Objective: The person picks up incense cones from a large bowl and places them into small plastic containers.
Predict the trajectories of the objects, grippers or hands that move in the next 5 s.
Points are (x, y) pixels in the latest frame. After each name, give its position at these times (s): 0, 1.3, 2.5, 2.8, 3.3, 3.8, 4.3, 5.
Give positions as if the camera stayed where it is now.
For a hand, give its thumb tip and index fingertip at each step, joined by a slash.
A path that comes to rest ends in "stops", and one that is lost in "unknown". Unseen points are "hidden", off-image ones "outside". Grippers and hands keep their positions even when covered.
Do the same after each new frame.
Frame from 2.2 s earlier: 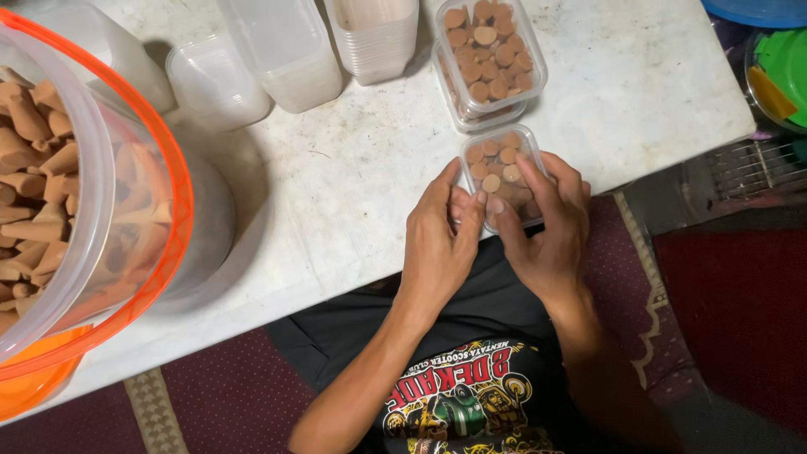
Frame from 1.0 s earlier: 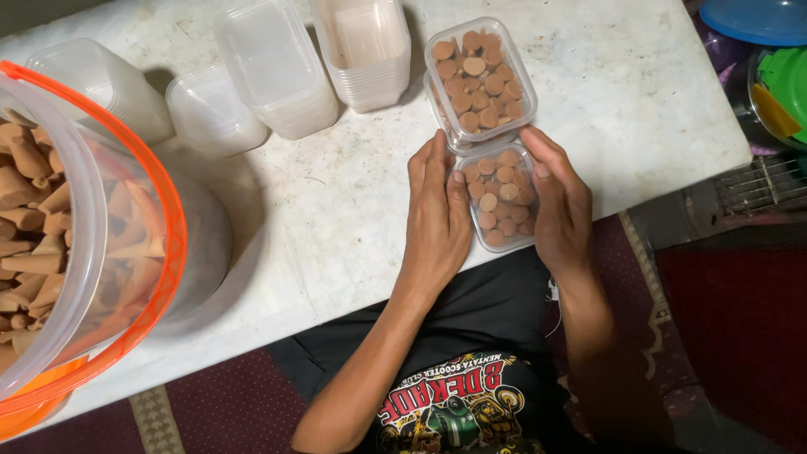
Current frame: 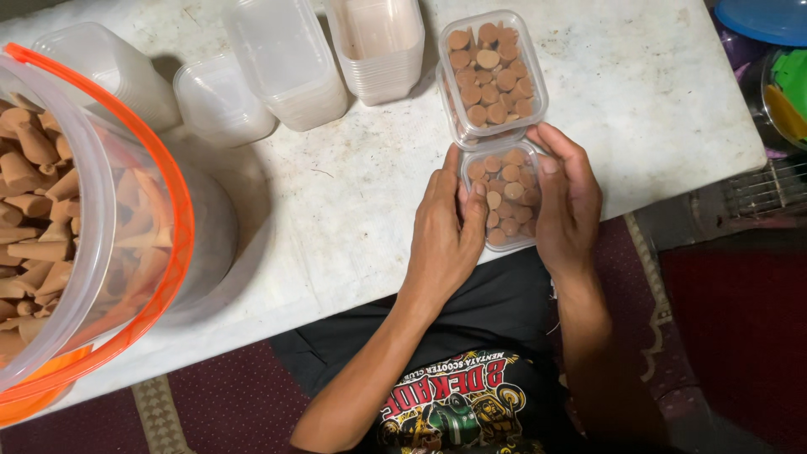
small clear plastic container: hidden (355, 4) (334, 201) (330, 194) (347, 224) (328, 224) (334, 217) (332, 225)
left hand: (475, 186)/(451, 149) (345, 89)/(330, 58) (288, 220)/(287, 184) (283, 238)/(280, 233) (300, 241)/(286, 253) (279, 225)/(282, 219) (283, 235)/(277, 226) outside
right hand: (550, 162)/(541, 126) (365, 72)/(359, 55) (374, 215)/(348, 206) (383, 207)/(385, 178) (394, 205)/(405, 206) (350, 254)/(357, 245) (380, 196)/(380, 180) outside

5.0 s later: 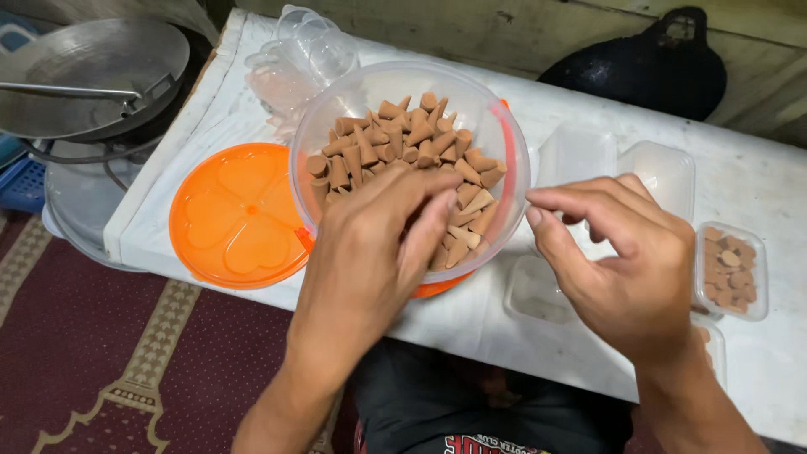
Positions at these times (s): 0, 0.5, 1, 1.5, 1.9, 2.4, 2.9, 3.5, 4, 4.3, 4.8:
brown incense cone: hidden hidden (556, 188) (546, 293) (539, 294) (532, 291) (528, 287) stops
left hand: (446, 200)/(456, 183) (435, 208)/(419, 215) (510, 208)/(511, 187) (536, 311)/(530, 261) (523, 301)/(529, 256) (530, 314)/(534, 261) (536, 318)/(534, 262) (517, 348)/(525, 305) (349, 204)/(370, 180) (330, 201)/(352, 193) (342, 198)/(362, 172)
right hand: (533, 206)/(530, 205) (495, 169)/(482, 188) (582, 184)/(578, 165) (559, 294)/(552, 291) (553, 293)/(545, 277) (544, 296)/(545, 295) (540, 298)/(548, 294) (564, 288)/(565, 277) (417, 212)/(407, 219) (398, 193)/(392, 201) (412, 197)/(407, 202)

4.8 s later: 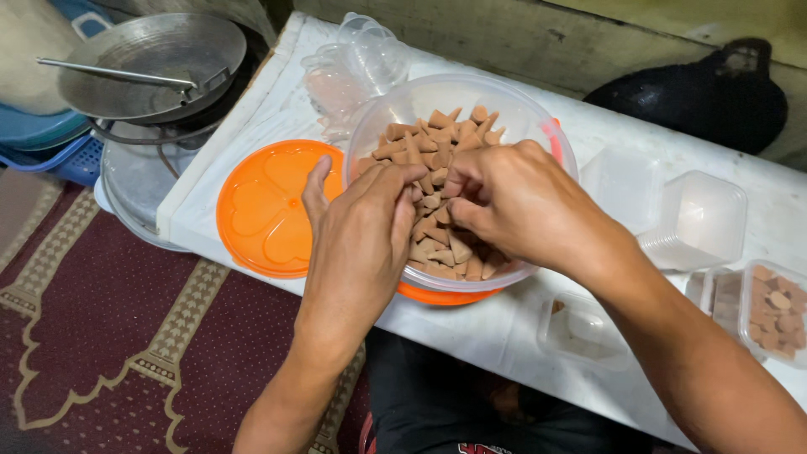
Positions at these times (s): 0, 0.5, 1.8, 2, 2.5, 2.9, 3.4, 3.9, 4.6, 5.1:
brown incense cone: hidden (619, 305) (571, 314) stops
left hand: (404, 199)/(426, 176) (629, 360)/(654, 336) (568, 362)/(589, 275) (579, 363)/(594, 278) (580, 327)/(606, 293) (569, 311)/(588, 301) (581, 332)/(604, 294) (630, 380)/(639, 337) (421, 187)/(414, 208) (405, 193)/(402, 208)
right hand: (466, 204)/(460, 208) (649, 306)/(650, 301) (591, 322)/(601, 297) (593, 322)/(607, 296) (657, 331)/(661, 309) (650, 331)/(648, 320) (650, 337)/(655, 317) (659, 288)/(654, 296) (478, 218)/(471, 228) (453, 219)/(460, 231)

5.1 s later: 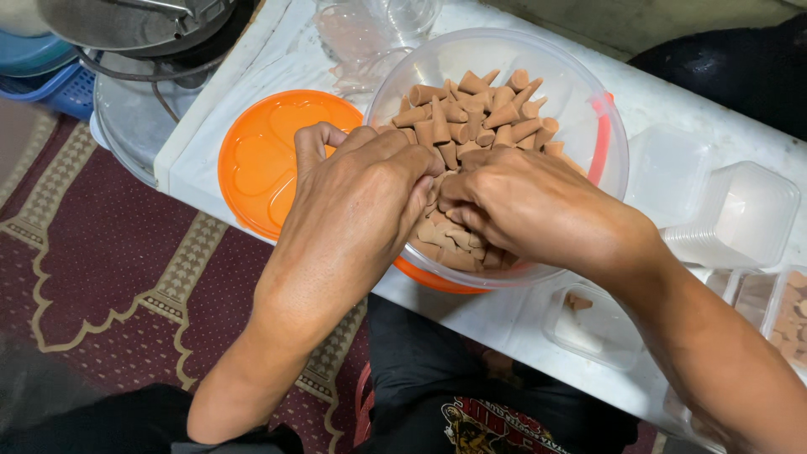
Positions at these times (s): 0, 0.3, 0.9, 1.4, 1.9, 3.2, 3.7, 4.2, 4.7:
brown incense cone: hidden (533, 206) (619, 321) (607, 311) (595, 306) stops
brown incense cone: hidden hidden hidden hidden hidden hidden hidden (682, 311) (626, 321)
left hand: (431, 179)/(426, 194) (491, 218)/(472, 219) (592, 330)/(636, 299) (574, 319)/(615, 284) (602, 313)/(613, 289) (461, 184)/(446, 178) (445, 166)/(437, 180) (648, 329)/(679, 292) (592, 323)/(642, 282)
right hand: (478, 204)/(484, 218) (555, 222)/(549, 207) (634, 325)/(626, 321) (624, 323)/(619, 313) (609, 326)/(625, 290) (498, 210)/(500, 222) (480, 206)/(495, 210) (692, 322)/(697, 297) (640, 330)/(632, 325)

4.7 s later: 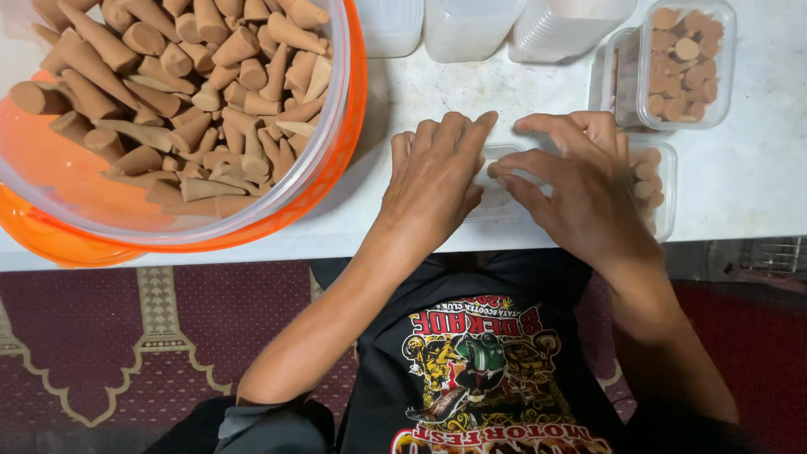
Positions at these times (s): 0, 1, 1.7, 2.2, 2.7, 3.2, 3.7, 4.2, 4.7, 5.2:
light tan incense cone: hidden hidden hidden hidden hidden hidden hidden hidden (253, 143) (372, 136)
left hand: (469, 188)/(490, 119) (469, 169)/(492, 121) (467, 170)/(490, 118) (456, 175)/(435, 112) (432, 230)/(413, 159) (72, 141)/(77, 94) (213, 140)/(172, 156) outside outside (253, 195)/(256, 167)
right hand: (501, 174)/(498, 172) (503, 178)/(496, 123) (504, 176)/(498, 129) (526, 174)/(540, 139) (510, 151)/(508, 161) (226, 108)/(209, 91) (263, 123)/(287, 131) (215, 159)/(249, 159) (248, 142)/(211, 109) (364, 173)/(317, 127)

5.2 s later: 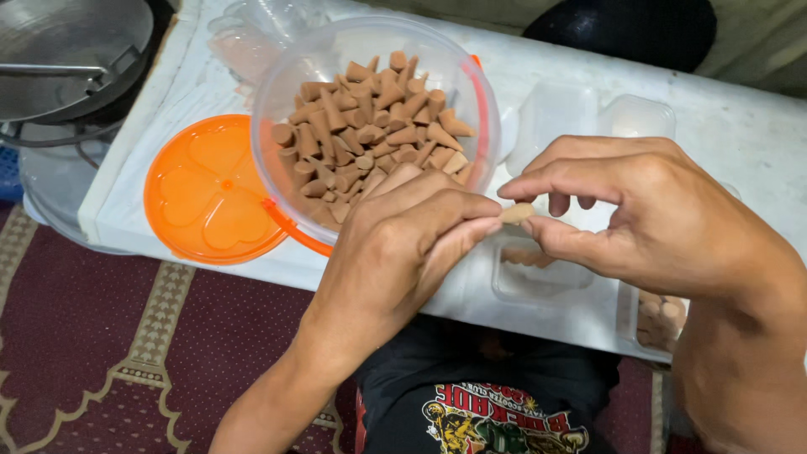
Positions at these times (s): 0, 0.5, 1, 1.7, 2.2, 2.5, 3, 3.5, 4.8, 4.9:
large clear bowl of cones with orange handle: (375, 136) (375, 136) (375, 136) (375, 136) (375, 136) (375, 136) (375, 136) (375, 136) (397, 178) (405, 180)
light tan incense cone: (516, 213) (575, 279) (553, 274) stops
long tan incense cone: hidden hidden hidden hidden hidden hidden (432, 180) (597, 274) (570, 270) (592, 278)
left hand: (494, 224)/(495, 210) (574, 257)/(578, 242) (539, 263)/(553, 238) (447, 243)/(457, 210) (333, 176)/(333, 159) (332, 171)/(324, 195) (431, 195)/(425, 178) (570, 234)/(580, 209) (536, 299)/(567, 264) (584, 304)/(600, 284)
right hand: (529, 231)/(504, 198) (597, 280)/(593, 274) (563, 271)/(562, 267) (542, 210)/(545, 205) (382, 181)/(363, 179) (403, 212)/(403, 224) (457, 179)/(437, 168) (616, 277)/(605, 267) (585, 275)/(590, 257) (620, 281)/(624, 267)

